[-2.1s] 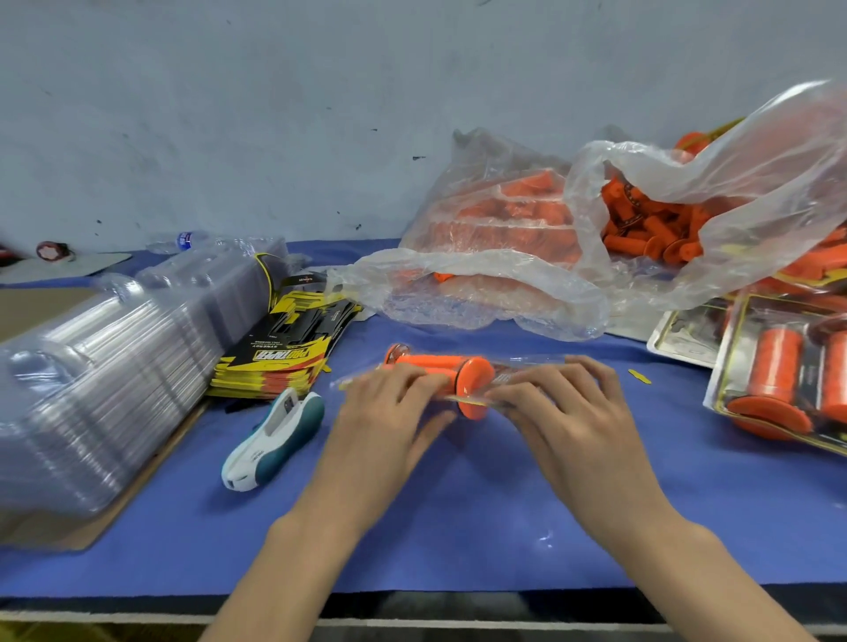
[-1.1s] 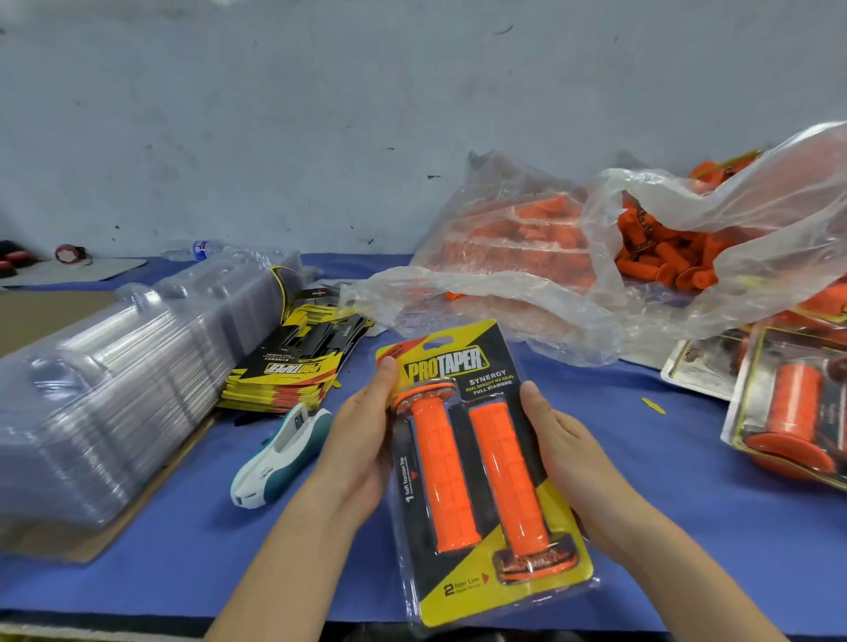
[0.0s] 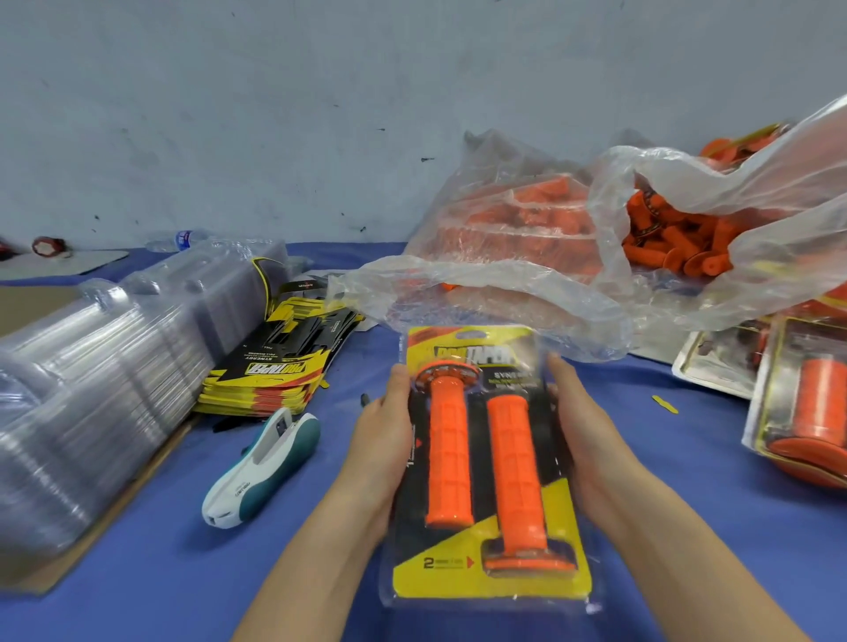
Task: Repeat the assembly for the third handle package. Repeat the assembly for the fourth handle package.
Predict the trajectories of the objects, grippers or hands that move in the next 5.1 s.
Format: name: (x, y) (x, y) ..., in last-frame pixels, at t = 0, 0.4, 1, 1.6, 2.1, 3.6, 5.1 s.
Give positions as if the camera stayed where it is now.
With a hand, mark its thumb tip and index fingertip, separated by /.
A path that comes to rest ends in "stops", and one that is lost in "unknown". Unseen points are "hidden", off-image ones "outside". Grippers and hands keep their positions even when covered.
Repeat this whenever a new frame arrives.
sealed orange grip package: (486, 466) (507, 418) (637, 367) outside outside outside hidden
left hand: (394, 359)/(428, 408) (422, 381)/(470, 397) (541, 385)/(561, 405) outside (739, 149)/(731, 176) (255, 311)/(241, 281) (785, 192)/(764, 189)
right hand: (540, 350)/(503, 393) (580, 366)/(549, 395) (734, 333)/(662, 336) outside (772, 192)/(725, 204) (487, 266)/(477, 247) outside

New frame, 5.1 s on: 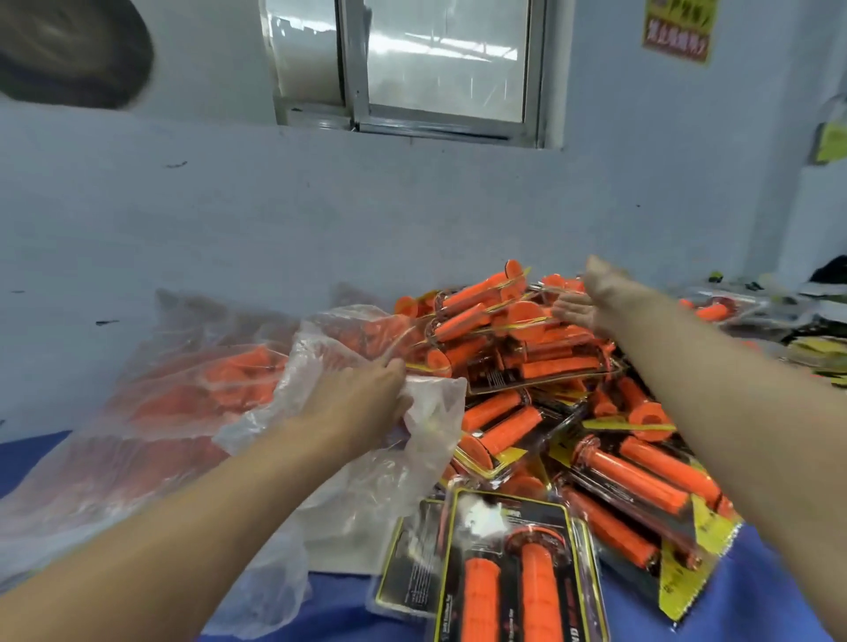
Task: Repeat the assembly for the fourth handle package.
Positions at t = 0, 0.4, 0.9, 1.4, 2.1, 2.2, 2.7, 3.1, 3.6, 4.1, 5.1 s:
open translucent bag of grips: (364, 417) (377, 421) (349, 437) stops
left hand: (408, 387)/(395, 383) (391, 313)/(415, 298) outside unknown
right hand: (583, 269)/(567, 285) (429, 291)/(423, 280) outside unknown

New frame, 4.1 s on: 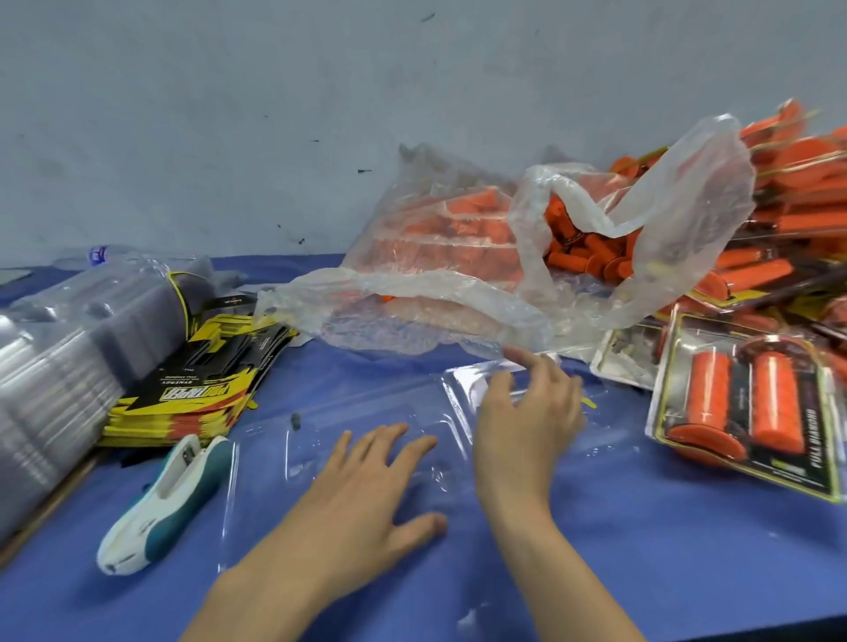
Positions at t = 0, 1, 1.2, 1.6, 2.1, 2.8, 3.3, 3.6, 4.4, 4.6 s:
clear plastic clamshell: (417, 457) (498, 414) (518, 432) (520, 425) (508, 422) (492, 433) stops
black and yellow insert card: hidden hidden hidden (193, 369) (198, 363) (188, 363) (168, 292) (6, 113) outside (81, 228)
left hand: (448, 520)/(436, 427) (441, 460)/(446, 408) (489, 490)/(486, 415) (270, 399)/(251, 375) (207, 379)/(196, 391) (245, 377)/(228, 393) (96, 228)/(86, 247) outside outside (48, 91)/(38, 120)
right hand: (507, 378)/(503, 349) (505, 455)/(479, 425) (500, 417)/(475, 393) (455, 395)/(440, 366) (440, 399)/(427, 379) (287, 401)/(276, 347) (249, 407)/(246, 402) (222, 395)/(220, 383) (212, 426)/(160, 387) (332, 363)/(286, 326)

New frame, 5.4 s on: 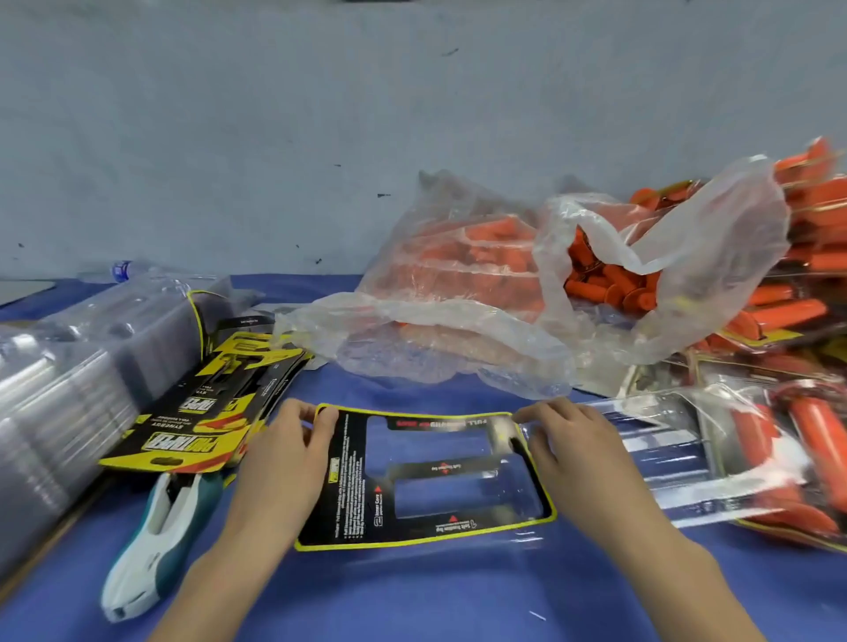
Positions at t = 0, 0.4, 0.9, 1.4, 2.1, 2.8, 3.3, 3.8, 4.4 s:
clear plastic clamshell: (562, 470) (554, 476) (550, 476) (544, 472) (542, 478) (541, 479) (538, 476) (537, 477) (553, 476)
left hand: (329, 404)/(319, 421) (359, 449)/(349, 422) (362, 478)/(361, 440) (470, 529)/(472, 504) (531, 577)/(532, 549) (317, 443)/(330, 418) (315, 447)/(332, 420) (314, 448)/(329, 417) (307, 436)/(328, 410)
right hand: (537, 433)/(518, 423) (528, 441)/(515, 441) (532, 444)/(516, 446) (538, 455)/(520, 459) (541, 458)/(529, 476) (527, 438)/(493, 417) (518, 454)/(493, 431) (528, 446)/(499, 416) (550, 422)/(510, 398)

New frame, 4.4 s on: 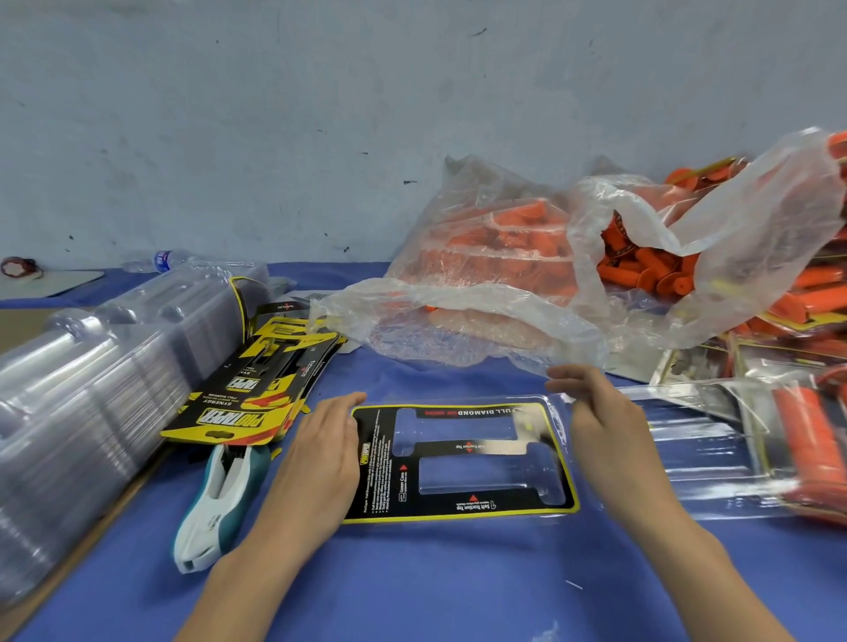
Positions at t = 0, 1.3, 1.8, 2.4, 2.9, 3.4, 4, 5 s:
orange handlebar grip: hidden hidden hidden (406, 298) (422, 351) (458, 364) (436, 329) (465, 431)
left hand: (349, 413)/(367, 390) (427, 340)/(436, 331) unknown
right hand: (586, 403)/(545, 379) (556, 338)/(534, 320) (565, 328)/(547, 318) (588, 327)/(570, 309) (503, 362)/(481, 343) (498, 376)/(491, 381) (539, 373)/(514, 349) (533, 399)/(516, 381)

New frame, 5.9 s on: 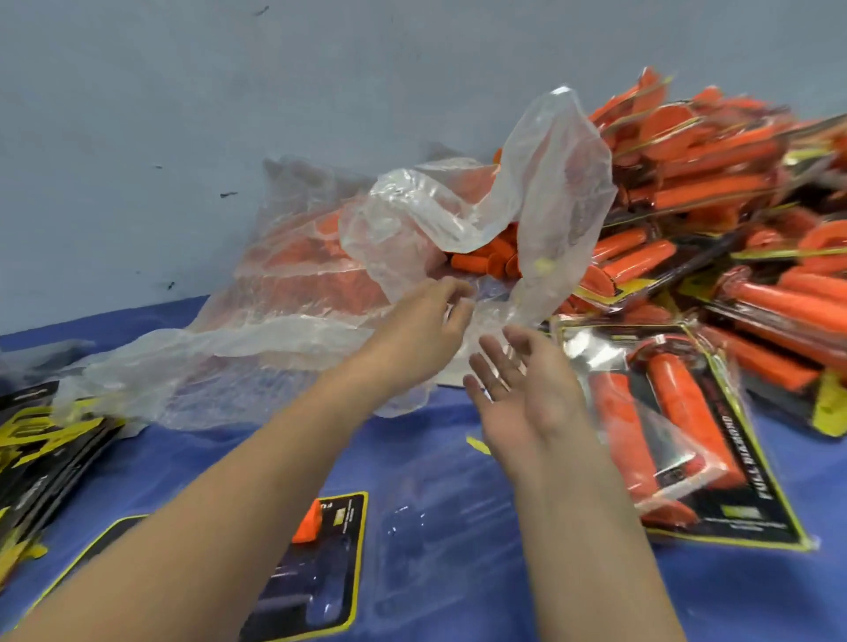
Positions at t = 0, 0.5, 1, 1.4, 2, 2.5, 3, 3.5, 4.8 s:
clear plastic clamshell: (390, 549) (390, 549) (390, 549) (390, 549) (390, 549) (390, 549) (390, 549) (399, 535) (354, 558)
orange handlebar grip: hidden hidden hidden (449, 258) (121, 445) (125, 457) (270, 526) (301, 553) (269, 602)

